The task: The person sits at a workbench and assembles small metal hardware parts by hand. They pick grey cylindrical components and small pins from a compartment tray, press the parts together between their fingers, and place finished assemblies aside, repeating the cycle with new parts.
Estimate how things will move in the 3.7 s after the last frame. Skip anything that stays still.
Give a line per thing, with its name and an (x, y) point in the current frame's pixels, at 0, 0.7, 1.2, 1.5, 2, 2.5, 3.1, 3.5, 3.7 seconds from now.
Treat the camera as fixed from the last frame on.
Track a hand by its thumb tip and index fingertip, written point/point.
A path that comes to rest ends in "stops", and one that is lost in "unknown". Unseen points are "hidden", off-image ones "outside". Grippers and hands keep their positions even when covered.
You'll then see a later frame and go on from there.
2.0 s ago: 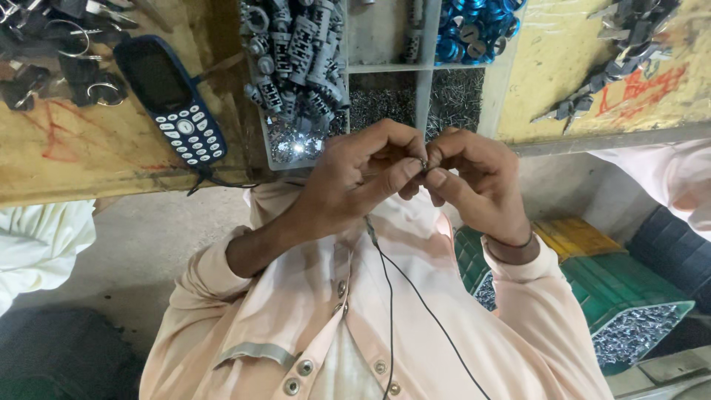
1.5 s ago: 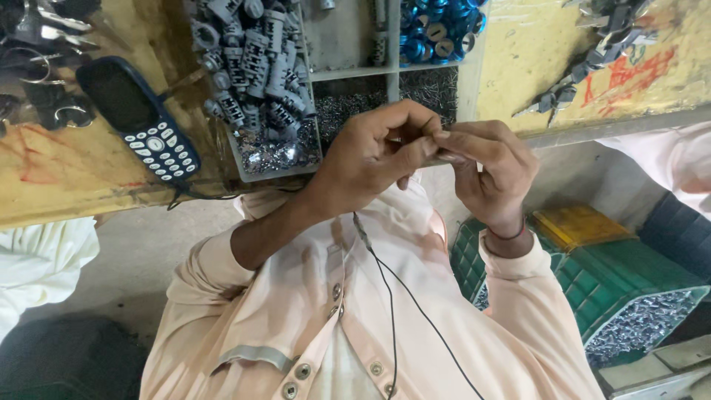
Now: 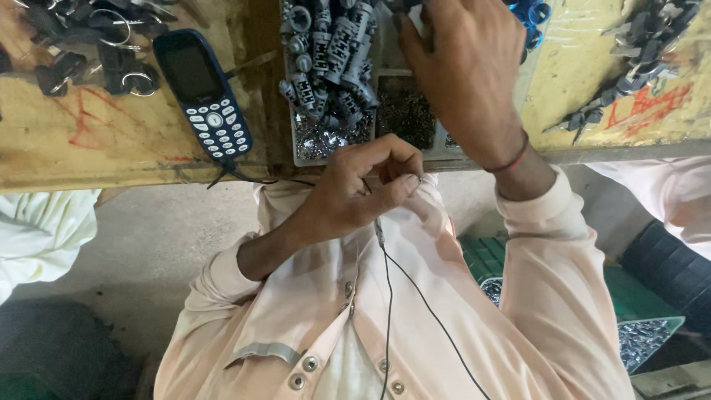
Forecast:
grey lock cylinder: (400, 6) (425, 152) (414, 151) (423, 151) (424, 178) hidden hidden hidden (427, 181)
blue metal cap: hidden hidden hidden hidden hidden (501, 59) (438, 157) (440, 173) (442, 181)
tiny metal shutter piece: (421, 179) (415, 155) hidden hidden hidden hidden hidden hidden hidden
left hand: (413, 183)/(415, 174) (409, 162)/(400, 160) (414, 154)/(404, 149) (417, 165)/(416, 147) (420, 186)/(423, 170) (418, 184)/(424, 174) (416, 174)/(415, 167) (423, 182)/(440, 152) (430, 185)/(440, 160)
right hand: (410, 16)/outside (438, 140)/(431, 129) (436, 149)/(428, 133) (440, 151)/(443, 128) (493, 58)/(497, 50) (507, 69)/(514, 57) (447, 160)/(457, 145) (430, 172)/(427, 138) (561, 107)/(555, 98)

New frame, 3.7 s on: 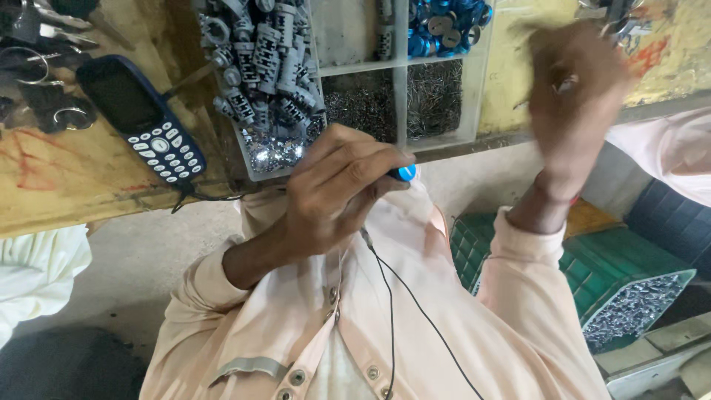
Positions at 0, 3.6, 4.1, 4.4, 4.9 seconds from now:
left hand: (397, 177)/(400, 152) (308, 169)/(316, 153) (286, 171)/(292, 150) (303, 170)/(301, 154) (298, 176)/(285, 171)

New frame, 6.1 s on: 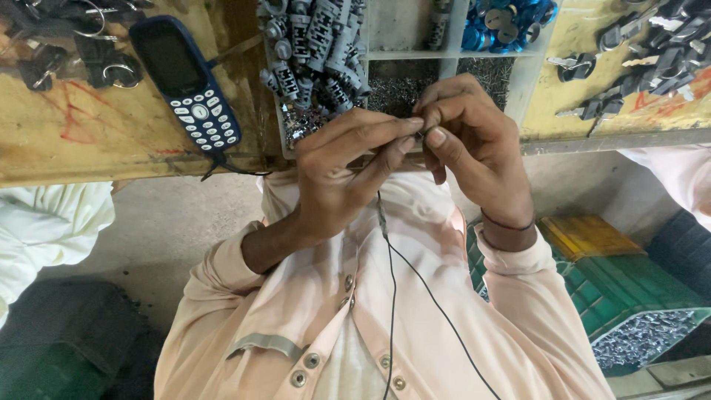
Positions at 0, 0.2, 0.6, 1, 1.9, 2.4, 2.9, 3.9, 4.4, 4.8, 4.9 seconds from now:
tiny metal shutter piece: (419, 134) (412, 131) (414, 133) (413, 133) (405, 136) (413, 153) (411, 160) (406, 155) (416, 155) stops
left hand: (405, 140)/(412, 120) (400, 139)/(405, 117) (402, 142)/(399, 124) (404, 145)/(400, 128) (393, 141)/(393, 124) (399, 157)/(404, 141) (398, 161)/(404, 147) (398, 159)/(398, 150) (406, 160)/(407, 148) stops
right hand: (434, 129)/(430, 128) (432, 128)/(427, 127) (429, 124)/(422, 122) (423, 125)/(415, 123) (421, 131)/(412, 133) (421, 143)/(423, 137) (423, 157)/(419, 147) (475, 110)/(483, 107) (471, 148)/(484, 141) (422, 158)/(431, 149) (426, 160)/(436, 154)

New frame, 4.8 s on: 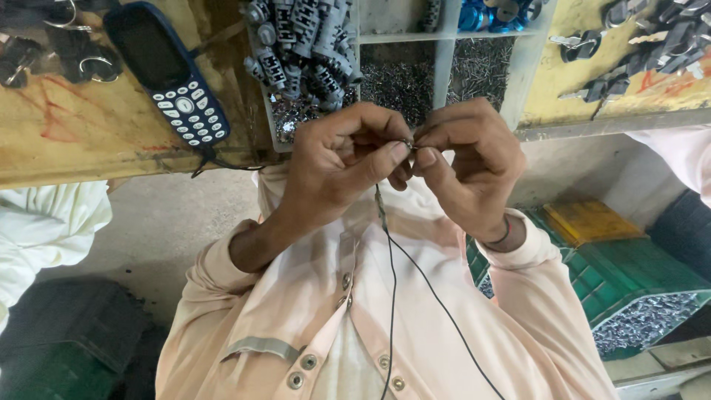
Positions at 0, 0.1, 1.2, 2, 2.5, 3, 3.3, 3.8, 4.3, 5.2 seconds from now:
grey lock cylinder: hidden hidden outside (420, 149) (403, 139) (412, 146) (426, 149) hidden hidden (414, 144)
blue metal cap: hidden hidden hidden hidden hidden hidden hidden (463, 102) (414, 139) (428, 144)
tiny metal shutter piece: (411, 144) (408, 144) (413, 148) (401, 133) hidden hidden hidden hidden hidden hidden
left hand: (394, 149)/(402, 140) (397, 148)/(402, 137) (399, 149)/(409, 141) (403, 141)/(397, 137) (400, 143)/(387, 142) (403, 156)/(407, 142) (419, 156)/(420, 144) (394, 137)/(407, 126) (406, 157)/(405, 142) (419, 153)/(426, 127)
right hand: (419, 146)/(428, 136) (423, 149)/(433, 142) outside (432, 130)/(418, 114) (438, 148)/(417, 123) outside outside (484, 99)/(478, 73) (433, 139)/(443, 126) (527, 98)/(571, 77)

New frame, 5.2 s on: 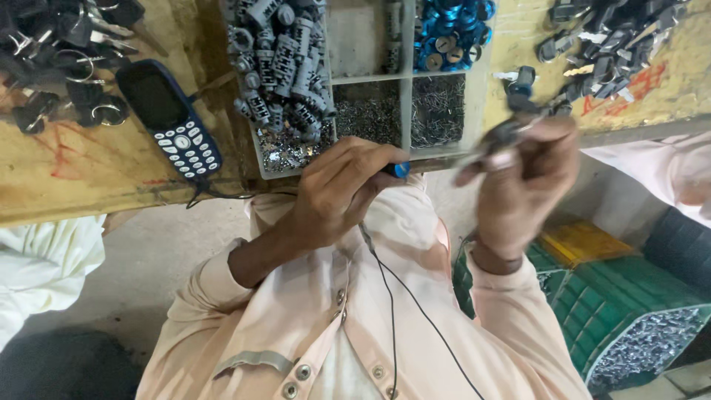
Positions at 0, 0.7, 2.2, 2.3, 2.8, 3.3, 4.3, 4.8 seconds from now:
black-headed keys on a ring: (505, 133) (432, 160) hidden hidden hidden hidden hidden hidden
tiny metal shutter piece: hidden hidden hidden hidden (373, 148) (384, 145) (384, 154) (390, 160)
left hand: (395, 179)/(397, 154) (402, 184)/(396, 163) (305, 153)/(298, 150) (306, 158)/(298, 156) (363, 151)/(366, 139) (372, 148)/(373, 124) (376, 154)/(380, 144) (375, 164)/(385, 153)
right hand: (482, 126)/(516, 107) (444, 174)/(484, 162) (372, 137)/(380, 124) (373, 132)/(380, 121) (407, 126)/(402, 120) (397, 140)/(391, 133) (399, 156)/(411, 146) (401, 165)/(407, 158)

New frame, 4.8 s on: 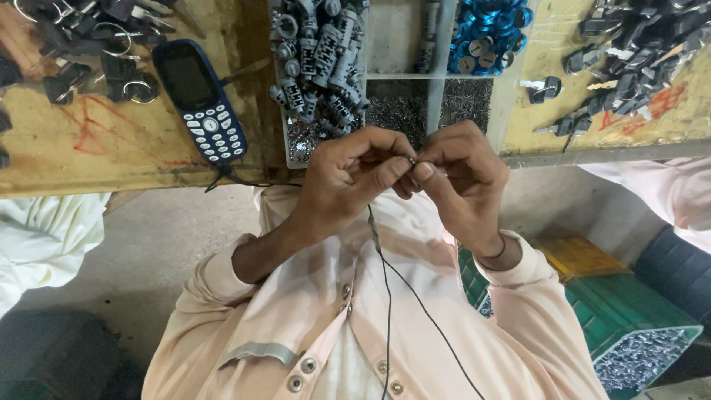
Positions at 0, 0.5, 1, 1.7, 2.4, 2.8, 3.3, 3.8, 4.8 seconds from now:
grey lock cylinder: (431, 19) (431, 19) (424, 85) (415, 163) (418, 182) (420, 153) (410, 174) (417, 167) (414, 178)
blue metal cap: hidden hidden hidden hidden hidden hidden (487, 62) (428, 170) (425, 181)
tiny metal shutter piece: (412, 161) (402, 187) (405, 174) (404, 168) (407, 179) hidden hidden hidden hidden
left hand: (399, 164)/(408, 154) (393, 184)/(399, 176) (396, 180)/(399, 173) (402, 175)/(391, 171) (403, 187)/(391, 186) (409, 180)/(405, 155) (407, 184)/(408, 173) (406, 186)/(401, 181) (419, 190)/(429, 165)
right hand: (421, 168)/(428, 161) (413, 189)/(414, 161) (441, 39)/(451, 2) (418, 165)/(423, 144) (422, 176)/(423, 166) (409, 164)/(419, 150) (489, 57)/(504, 66) (439, 176)/(439, 159) (546, 94)/(552, 92)

